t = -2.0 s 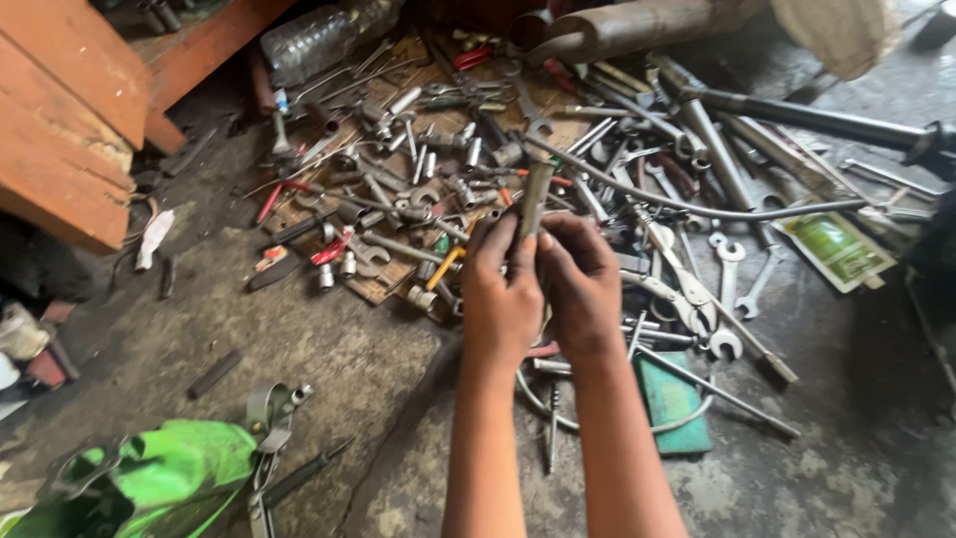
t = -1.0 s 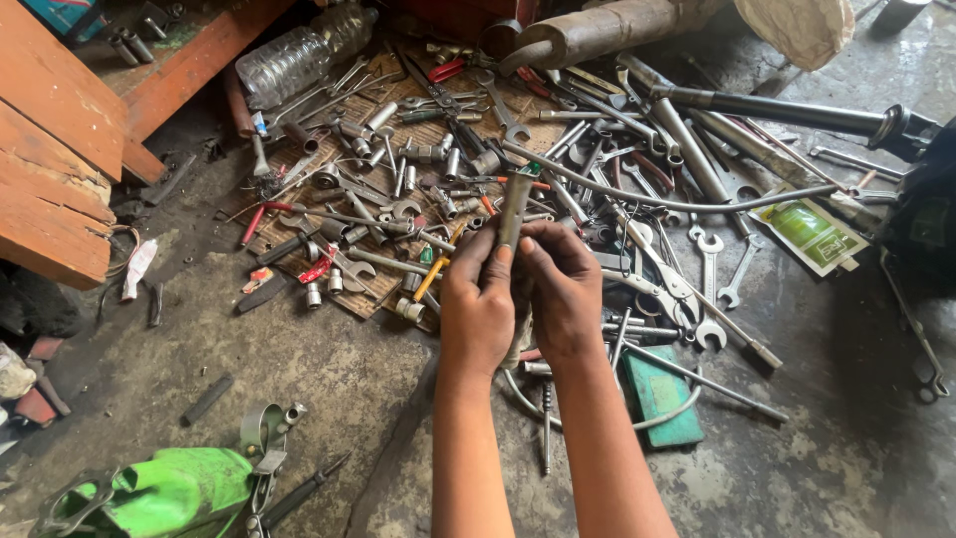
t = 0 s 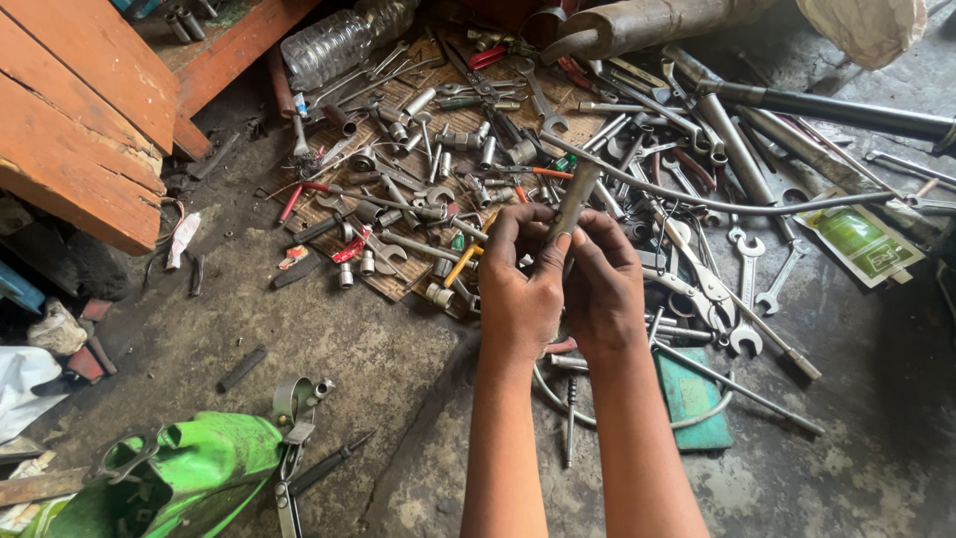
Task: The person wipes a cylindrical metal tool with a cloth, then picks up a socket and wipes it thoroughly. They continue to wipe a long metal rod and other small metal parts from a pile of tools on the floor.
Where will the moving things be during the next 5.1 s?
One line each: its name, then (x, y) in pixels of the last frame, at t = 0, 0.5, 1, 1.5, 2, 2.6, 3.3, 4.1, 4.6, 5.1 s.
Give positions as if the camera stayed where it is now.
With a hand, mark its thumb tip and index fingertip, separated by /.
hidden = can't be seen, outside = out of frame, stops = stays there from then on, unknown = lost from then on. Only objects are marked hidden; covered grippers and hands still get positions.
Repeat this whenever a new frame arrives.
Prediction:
cylindrical metal tube with side holes: (569, 209) (573, 217) (564, 217) (546, 211) (581, 219) (569, 219) (553, 210) (555, 218) (554, 220) (543, 216)
left hand: (567, 234)/(552, 221) (563, 243)/(557, 225) (543, 241)/(536, 232) (537, 236)/(523, 222) (569, 239)/(556, 220) (551, 235)/(547, 232) (533, 230)/(531, 230) (540, 235)/(535, 238) (537, 238)/(531, 236) (523, 234)/(523, 232)
right hand: (581, 235)/(577, 220) (584, 234)/(579, 225) (576, 234)/(575, 226) (560, 241)/(554, 229) (588, 235)/(590, 224) (579, 236)/(578, 228) (564, 236)/(562, 224) stops

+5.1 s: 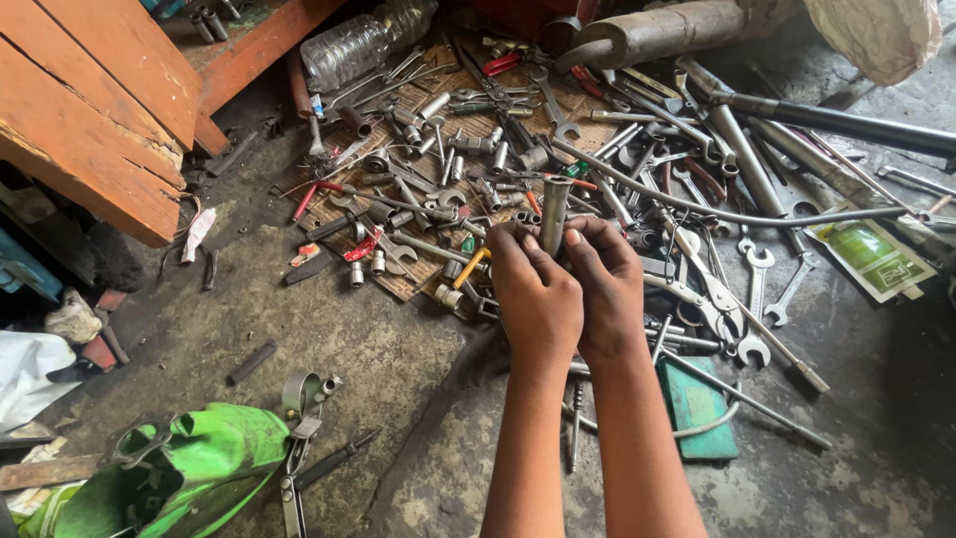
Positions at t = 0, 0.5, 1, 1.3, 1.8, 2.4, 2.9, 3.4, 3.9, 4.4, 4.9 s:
cylindrical metal tube with side holes: (553, 223) (606, 224) (596, 222) (576, 220) (588, 222) (621, 231) (631, 235) (622, 229) (621, 221) (616, 225) (577, 239)
left hand: (533, 240)/(533, 238) (584, 239)/(585, 222) (592, 246)/(580, 220) (563, 241)/(559, 227) (577, 242)/(567, 227) (604, 250)/(600, 231) (616, 254)/(609, 232) (611, 245)/(603, 225) (605, 245)/(603, 231) (605, 248)/(583, 219) (561, 263)/(555, 250)
right hand: (573, 238)/(570, 230) (609, 237)/(598, 223) (602, 236)/(591, 226) (593, 238)/(578, 232) (600, 243)/(588, 232) (625, 236)/(601, 241) (640, 235)/(620, 230) (619, 242)/(612, 219) (617, 241)/(613, 223) (616, 243)/(611, 223) (578, 248)/(570, 246)

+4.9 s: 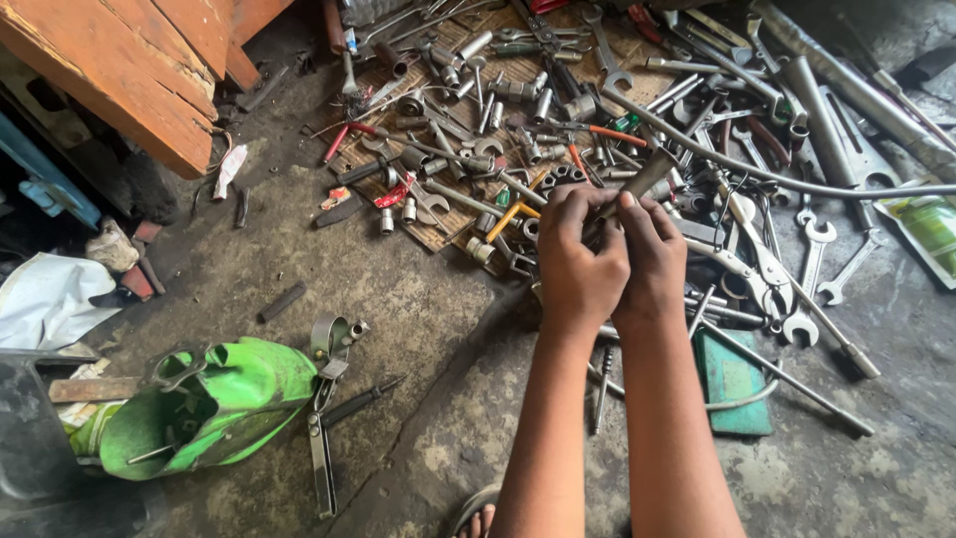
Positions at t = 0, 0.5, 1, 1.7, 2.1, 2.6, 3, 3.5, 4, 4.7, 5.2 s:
cylindrical metal tube with side holes: (632, 190) (621, 218) (613, 215) (663, 229) (655, 232) (660, 206) (679, 203) (675, 202) (668, 193) (668, 205) (667, 186)
dirty olive cloth: hidden (565, 291) (565, 290) (577, 283) (557, 293) (589, 281) (602, 272) (607, 274) (615, 269) (626, 263) hidden
short black-handled screwdriver: (364, 170) (364, 170) (364, 170) (300, 178) (268, 182) (569, 177) (598, 198) (608, 201) (613, 196) (620, 188) (621, 192)
slim black screwdriver: (353, 405) (350, 385) (348, 370) hidden hidden (354, 372) stops
left hand: (613, 214)/(609, 199) (389, 396)/(383, 378) (381, 378)/(367, 354) (366, 196)/(340, 167) (279, 188)/(251, 162) (572, 198)/(588, 153) (583, 227)/(605, 184) (582, 228)/(610, 194) (602, 215)/(608, 221) (595, 211)/(613, 206) (628, 208)/(617, 220)
right hand: (631, 200)/(622, 198) (634, 213)/(622, 216) (626, 210)/(615, 208) (684, 231)/(665, 230) (673, 236)/(655, 227) (677, 211)/(665, 203) (699, 205)/(690, 202) (689, 205)/(684, 202) (671, 209)/(675, 207) (686, 208)/(666, 189) (661, 210)/(654, 203)

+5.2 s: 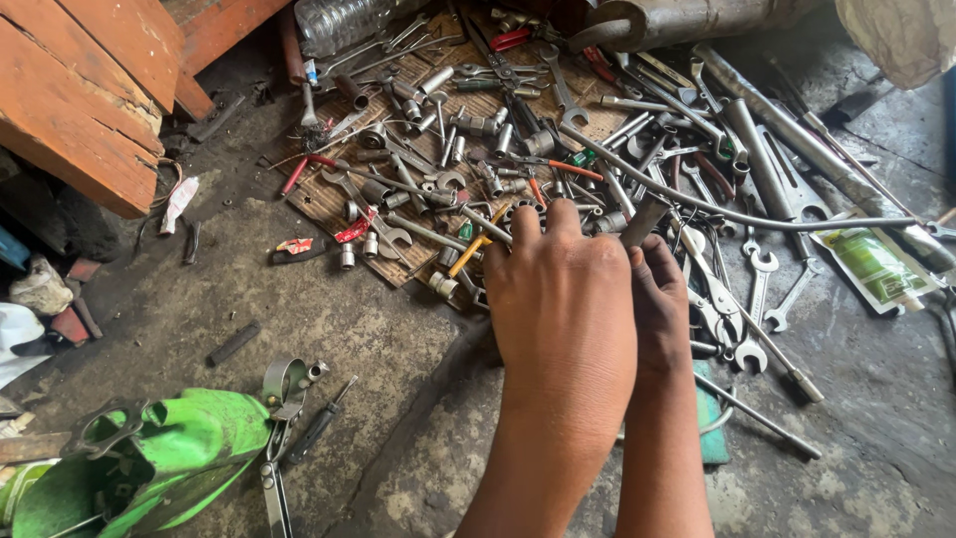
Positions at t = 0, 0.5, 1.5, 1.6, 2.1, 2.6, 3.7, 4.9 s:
cylindrical metal tube with side holes: (638, 229) (642, 248) (652, 249) (651, 246) (636, 248) (634, 245) (643, 238) (643, 241)
left hand: (606, 260)/(595, 271) (585, 274)/(593, 253) (571, 280)/(597, 250) (571, 277)/(597, 250) (565, 280)/(589, 252) (567, 281)/(593, 254) (596, 293)/(603, 281) (556, 280)/(574, 244)
right hand: (633, 253)/(625, 244) (662, 253)/(634, 233) (674, 248)/(659, 229) (669, 249)/(657, 230) (650, 251)/(648, 241) (648, 250)/(644, 240) (648, 241)/(631, 225) (661, 246)/(643, 222)

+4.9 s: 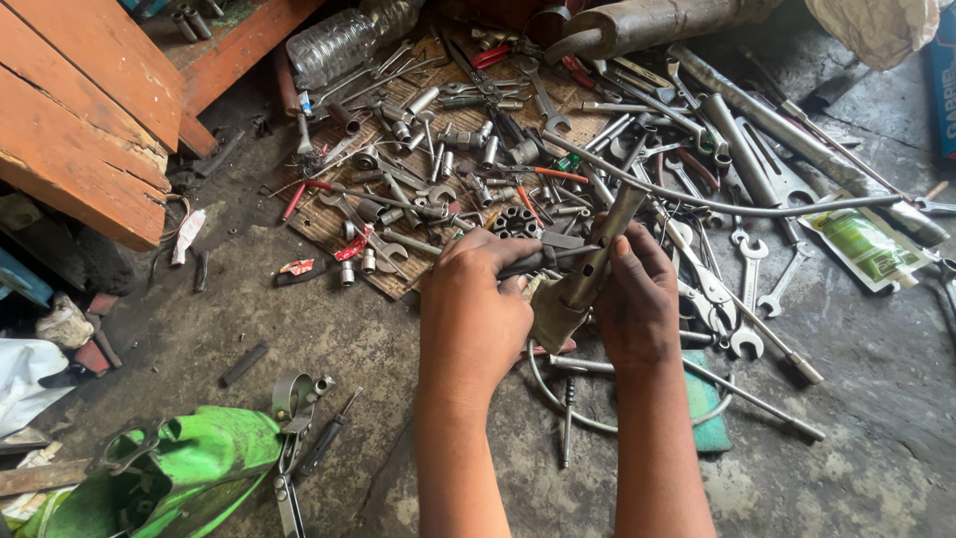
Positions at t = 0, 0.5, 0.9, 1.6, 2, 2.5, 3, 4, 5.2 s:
dirty olive cloth: (556, 315) (559, 320) (565, 321) (555, 319) (549, 322) (544, 317) (585, 311) hidden (575, 296)
short black-handled screwdriver: (538, 260) (533, 258) (540, 258) (540, 260) (542, 263) (448, 289) (375, 309) stops
left hand: (520, 281)/(534, 247) (507, 279)/(533, 246) (525, 277)/(546, 243) (524, 278)/(534, 250) (539, 276)/(545, 256) (457, 286)/(447, 261) (598, 248)/(590, 244) (577, 252)/(570, 253) (524, 235)/(538, 236)
right hand: (621, 242)/(605, 221) (616, 245)/(604, 224) (617, 247)/(609, 226) (623, 246)/(609, 226) (621, 247)/(606, 225) (628, 247)/(615, 228) (609, 252)/(605, 238) (593, 253)/(596, 239) (613, 241)/(600, 227)

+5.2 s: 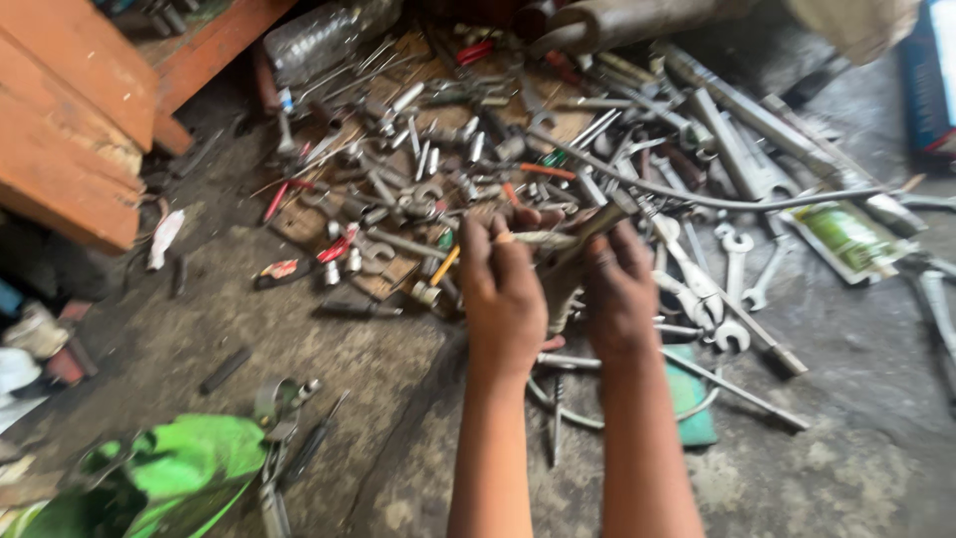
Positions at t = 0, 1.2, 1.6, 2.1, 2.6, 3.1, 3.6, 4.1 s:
cylindrical metal tube with side holes: (589, 236) (545, 241) (550, 248) (569, 254) (596, 249) (591, 245) (582, 242) (598, 236)
dirty olive cloth: (560, 291) (544, 318) (557, 309) (574, 297) (591, 285) (576, 280) (561, 275) (558, 285)
left hand: (507, 231)/(521, 232) (516, 233)/(510, 241) (554, 272)/(536, 259) (564, 288)/(552, 282) (594, 280)/(579, 273) (578, 267)/(572, 267) (553, 274)/(544, 275) (562, 273)/(551, 246)
right hand: (597, 236)/(584, 222) (539, 259)/(532, 247) (545, 265)/(539, 248) (565, 273)/(562, 247) (607, 258)/(590, 241) (581, 261)/(571, 247) (568, 248)/(567, 239) (586, 239)/(594, 236)

